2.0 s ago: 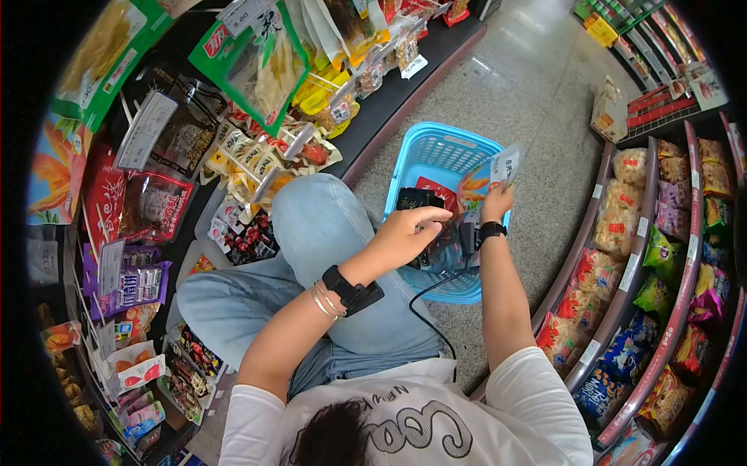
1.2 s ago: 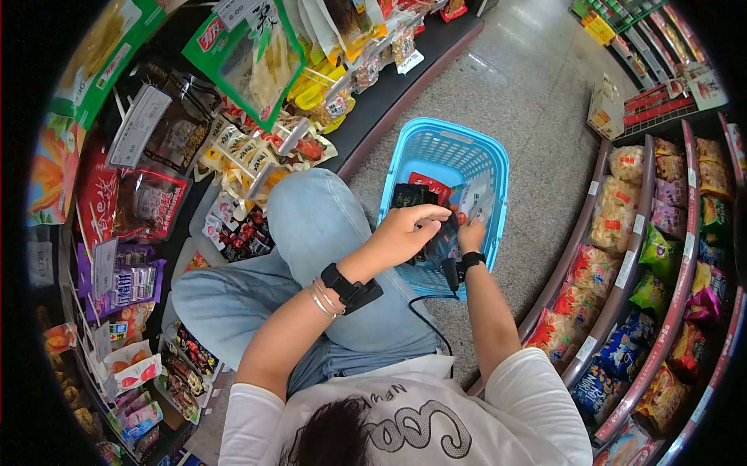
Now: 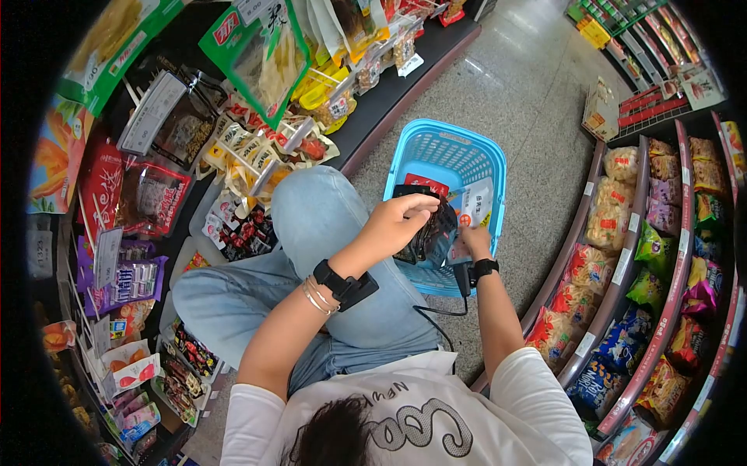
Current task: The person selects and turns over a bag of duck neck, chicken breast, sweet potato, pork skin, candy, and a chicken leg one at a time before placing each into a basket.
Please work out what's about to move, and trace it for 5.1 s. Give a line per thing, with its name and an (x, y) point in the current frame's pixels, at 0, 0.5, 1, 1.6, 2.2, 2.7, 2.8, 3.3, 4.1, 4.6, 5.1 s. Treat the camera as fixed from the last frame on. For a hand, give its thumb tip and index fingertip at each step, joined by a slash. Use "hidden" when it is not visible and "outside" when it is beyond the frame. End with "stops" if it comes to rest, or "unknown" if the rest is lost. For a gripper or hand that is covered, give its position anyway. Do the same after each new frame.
gray chicken breast bag: (440, 235) (441, 240) (442, 257) hidden hidden hidden hidden hidden (394, 302) stops
green pork skin bag: (114, 35) (114, 35) (114, 35) (114, 35) hidden hidden hidden hidden (235, 221) (253, 219) (223, 217)
left hand: (429, 214)/(436, 203) (420, 212)/(428, 201) (417, 213)/(425, 201) (252, 202)/(261, 175) unknown
right hand: (459, 225)/(466, 229) (457, 217)/(462, 214) (451, 275)/(459, 271) (327, 195)/(326, 193) unknown

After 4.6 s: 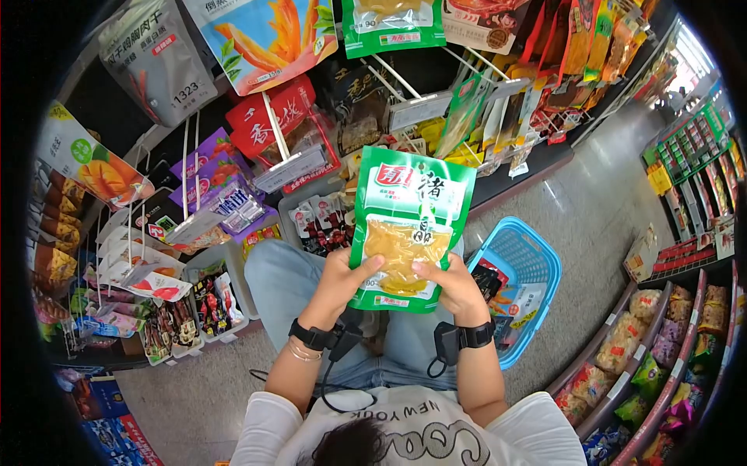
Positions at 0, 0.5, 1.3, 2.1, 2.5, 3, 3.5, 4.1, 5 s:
green pork skin bag: (409, 230) (377, 214) (371, 241) (381, 247) (382, 246) (384, 246) (388, 249) stops
left hand: (380, 259)/(384, 254) (388, 252)/(385, 233) unknown
right hand: (417, 263)/(412, 249) (372, 283)/(373, 254) (392, 265)/(388, 256) stops

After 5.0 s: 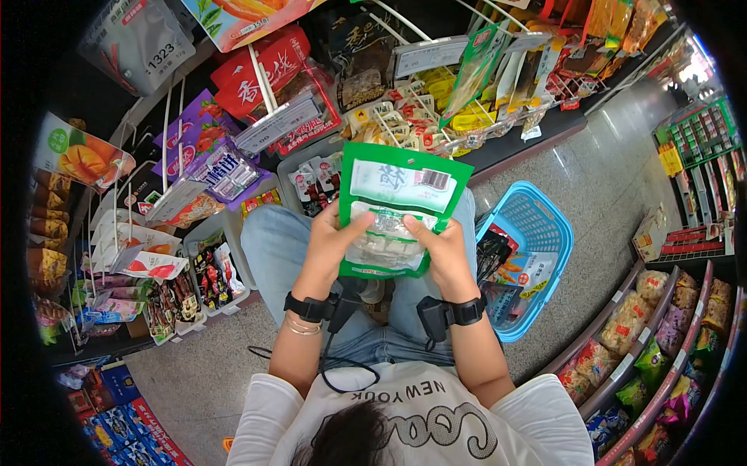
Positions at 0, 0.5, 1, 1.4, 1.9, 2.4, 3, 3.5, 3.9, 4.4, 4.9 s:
right hand: (407, 221)/(405, 209) (407, 221)/(404, 211) (408, 220)/(406, 211) (408, 222)/(405, 213) (409, 222)/(406, 213) (406, 222)/(404, 215) (399, 229)/(397, 217) (398, 233)/(397, 218) (394, 232)/(395, 214) (395, 231)/(395, 214) (401, 223)/(399, 212)

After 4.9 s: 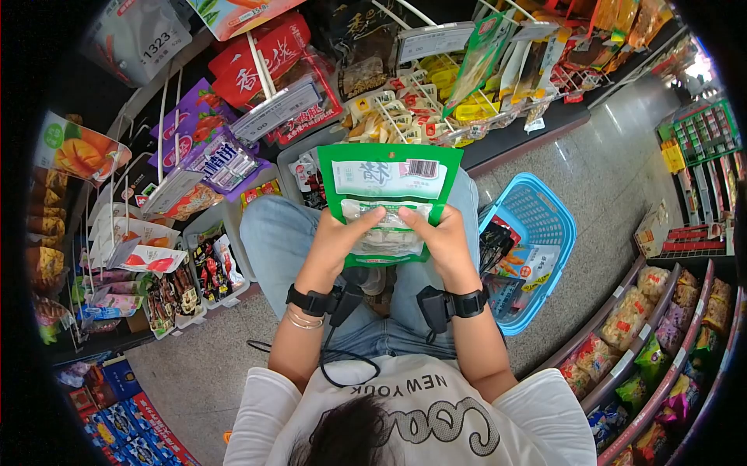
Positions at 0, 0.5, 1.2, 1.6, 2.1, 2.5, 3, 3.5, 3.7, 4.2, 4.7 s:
green pork skin bag: (388, 204) (391, 207) (392, 209) (392, 207) (393, 205) (376, 190) (389, 179) stops

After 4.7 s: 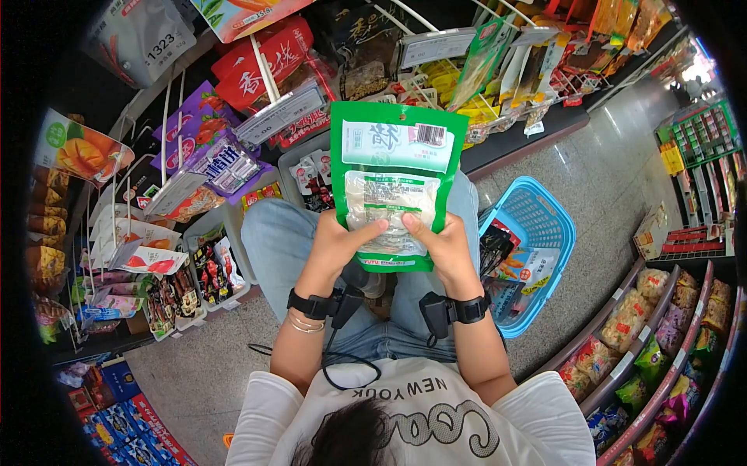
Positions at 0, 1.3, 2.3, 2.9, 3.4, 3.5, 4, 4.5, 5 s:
green pork skin bag: (393, 186) (361, 185) (390, 189) (393, 188) (445, 196) (472, 201) (563, 220) (524, 213) (516, 219)
right hand: (407, 218)/(403, 209) (393, 237)/(398, 201) (405, 227)/(403, 211) (411, 224)/(409, 212) (488, 215)/(486, 197) (518, 216)/(517, 200) (576, 230)/(578, 225) (535, 219)/(538, 218) (538, 214)/(539, 213)

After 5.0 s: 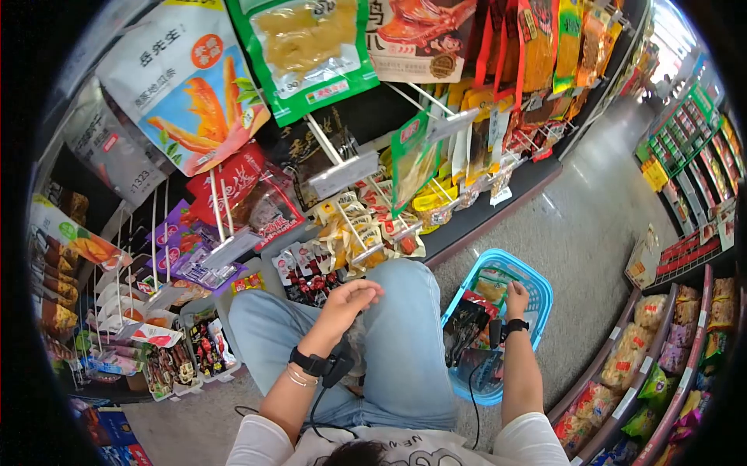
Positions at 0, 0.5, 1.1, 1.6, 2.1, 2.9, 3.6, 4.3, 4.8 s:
purple hawthorn candy bag: (204, 263) (204, 263) (204, 263) (204, 263) (211, 277) (225, 312) (282, 321) (279, 307) (277, 299)
left hand: (373, 291)/(380, 288) (306, 289)/(316, 291) (246, 258)/(236, 243) (204, 295)/(193, 292) (202, 293)/(200, 289) (213, 330)/(214, 327) (266, 325)/(270, 317) (261, 309)/(267, 300) (292, 317)/(279, 294)
right hand: (509, 283)/(510, 281) (418, 256)/(412, 250) (276, 233)/(275, 214) (232, 270)/(233, 248) (219, 281)/(220, 258) (235, 326)/(232, 306) (285, 325)/(284, 313) (294, 342)/(290, 317) (293, 337)/(290, 311)

